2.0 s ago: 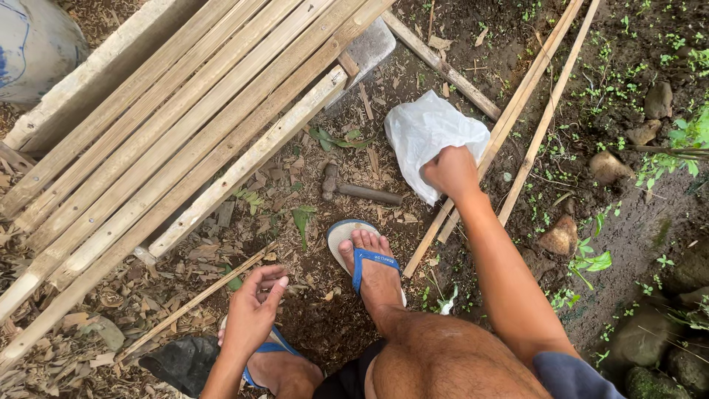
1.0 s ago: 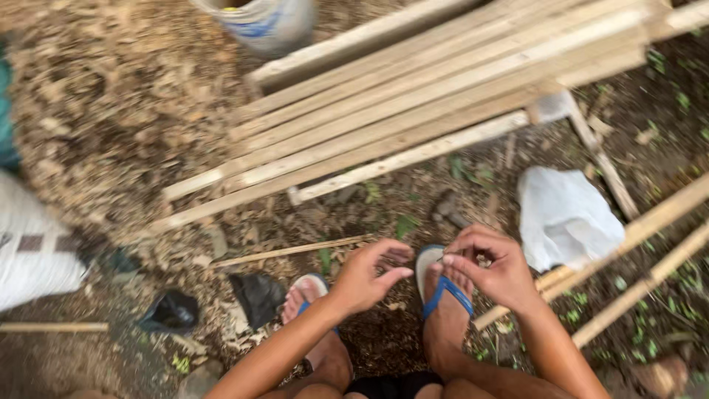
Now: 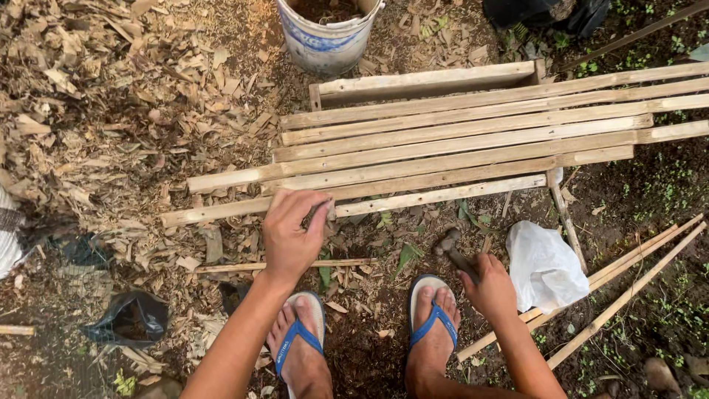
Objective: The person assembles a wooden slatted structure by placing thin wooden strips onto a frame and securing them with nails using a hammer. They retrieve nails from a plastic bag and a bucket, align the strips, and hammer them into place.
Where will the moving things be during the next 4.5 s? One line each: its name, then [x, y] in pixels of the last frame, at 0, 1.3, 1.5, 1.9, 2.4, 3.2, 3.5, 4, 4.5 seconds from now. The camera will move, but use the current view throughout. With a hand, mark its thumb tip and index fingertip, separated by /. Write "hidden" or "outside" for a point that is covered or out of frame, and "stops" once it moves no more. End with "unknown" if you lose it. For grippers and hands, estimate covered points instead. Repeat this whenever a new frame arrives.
ball-peen hammer: [458, 256] [431, 255] [429, 252] [364, 202] [359, 201] [396, 200] [399, 198] [388, 207] [392, 205]
small metal nail: [332, 203] [321, 192] [321, 192] [325, 195] [325, 196] [317, 202] stops
left hand: [325, 204]/[325, 195] [325, 194]/[321, 191] [327, 195]/[323, 192] [327, 197]/[327, 193] [329, 196]/[331, 194] [271, 191]/[256, 187] [281, 195]/[255, 165] [301, 149]/[270, 154] [310, 159]/[268, 163]
right hand: [462, 274]/[475, 263] [436, 271]/[441, 261] [433, 266]/[437, 255] [384, 219]/[375, 192] [377, 217]/[362, 187] [405, 221]/[404, 197] [404, 219]/[403, 199] [395, 225]/[395, 204] [398, 221]/[395, 198]

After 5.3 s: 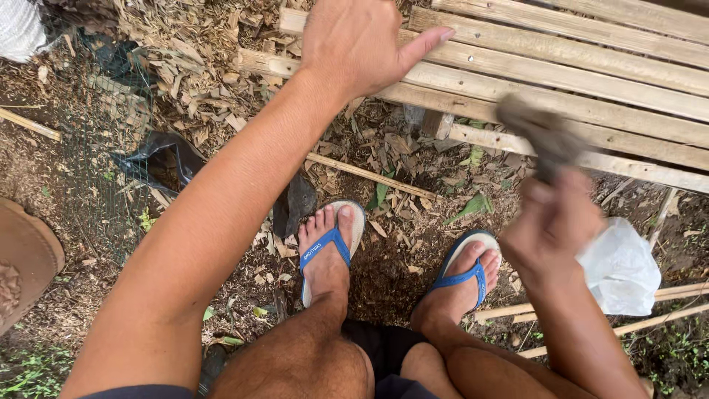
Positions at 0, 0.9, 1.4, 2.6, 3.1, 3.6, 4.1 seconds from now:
ball-peen hammer: [548, 150] [557, 129] [673, 196] [600, 200] [488, 116] [596, 134] [546, 137]
left hand: [449, 33]/[380, 27] [447, 34]/[373, 41] [450, 34]/[378, 36] [448, 30]/[377, 34] [446, 31]/[373, 54] stops
right hand: [542, 180]/[542, 148] [550, 169]/[573, 134] [606, 202]/[610, 162] [555, 179]/[583, 138] [498, 146]/[508, 142] [552, 164]/[556, 141] [520, 152]/[527, 138]

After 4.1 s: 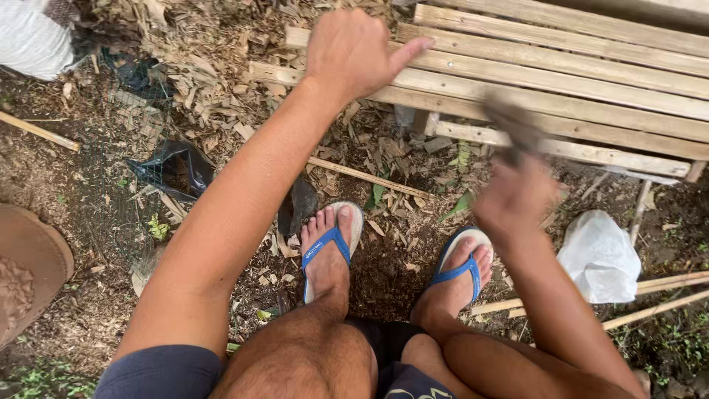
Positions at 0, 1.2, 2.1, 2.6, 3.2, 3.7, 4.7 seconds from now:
ball-peen hammer: [516, 135] [434, 211] [438, 209] [450, 212] stops
long thin wooden strip: [648, 284] [648, 284] [648, 284] [648, 284] [648, 284] [631, 314] [546, 120]
long thin wooden strip: [670, 285] [670, 285] [670, 285] [670, 285] [675, 317] outside outside
left hand: [429, 47]/[365, 67] [454, 62]/outside [492, 136]/[523, 10] [499, 167]/[525, 79] [451, 147]/[483, 96] [448, 144]/[481, 95] [407, 159]/[397, 139]
right hand: [497, 151]/[503, 139] [441, 224]/[449, 216] [447, 226]/[451, 209] [523, 246]/[528, 247] [575, 297]/[575, 312] [583, 302]/[576, 311] [652, 255]/[658, 240]

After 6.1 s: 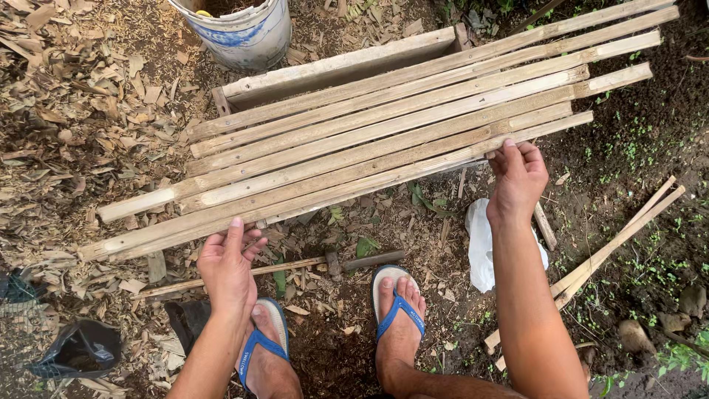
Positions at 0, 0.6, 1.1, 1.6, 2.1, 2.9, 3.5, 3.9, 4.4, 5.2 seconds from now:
long thin wooden strip: [349, 188] [337, 207] outside [41, 138] [280, 261] [295, 194] [288, 198] [277, 201] [282, 197] [281, 191]
left hand: [236, 223]/[240, 229] [229, 232]/[238, 234] [55, 206]/[99, 176] outside [364, 211]/[371, 179] [252, 241]/[255, 219] [242, 227]/[245, 212] [248, 227]/[248, 213] [263, 230]/[252, 218] [265, 231]/[253, 219]
right hand: [510, 141]/[513, 148] [523, 174]/[526, 175] unknown

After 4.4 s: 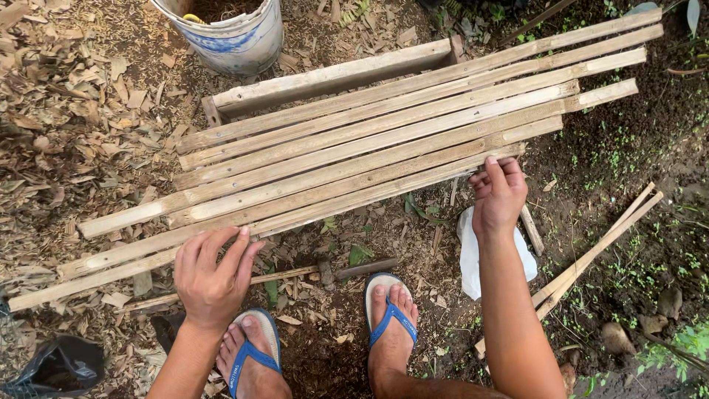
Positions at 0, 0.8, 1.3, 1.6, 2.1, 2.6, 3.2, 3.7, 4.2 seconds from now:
long thin wooden strip: [282, 222] [279, 222] [287, 220] [292, 219] [292, 218] [286, 222] [293, 216] [311, 206] [280, 218]
right hand: [492, 159]/[493, 166] [493, 162]/[494, 167] [500, 177]/[501, 169] [504, 181]/[505, 178] [492, 162]/[493, 171] [490, 160]/[491, 170] [492, 156]/[489, 153] [491, 149]/[487, 165] [486, 145]/[481, 149]

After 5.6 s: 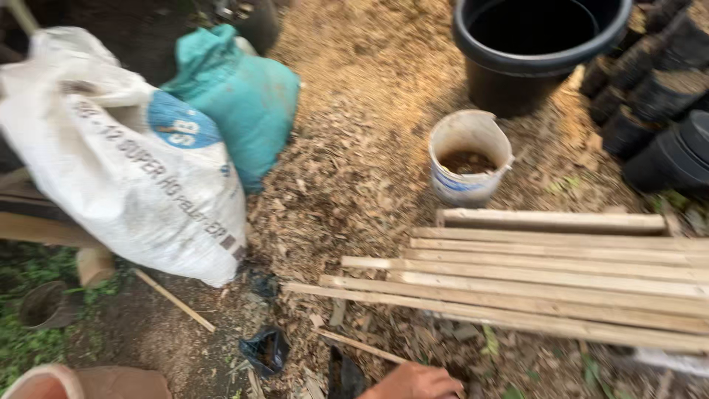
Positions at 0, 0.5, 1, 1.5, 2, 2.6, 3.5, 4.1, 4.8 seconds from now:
left hand: [453, 394]/[457, 384] [441, 373]/[443, 364] outside/[460, 390] outside outside outside outside outside outside

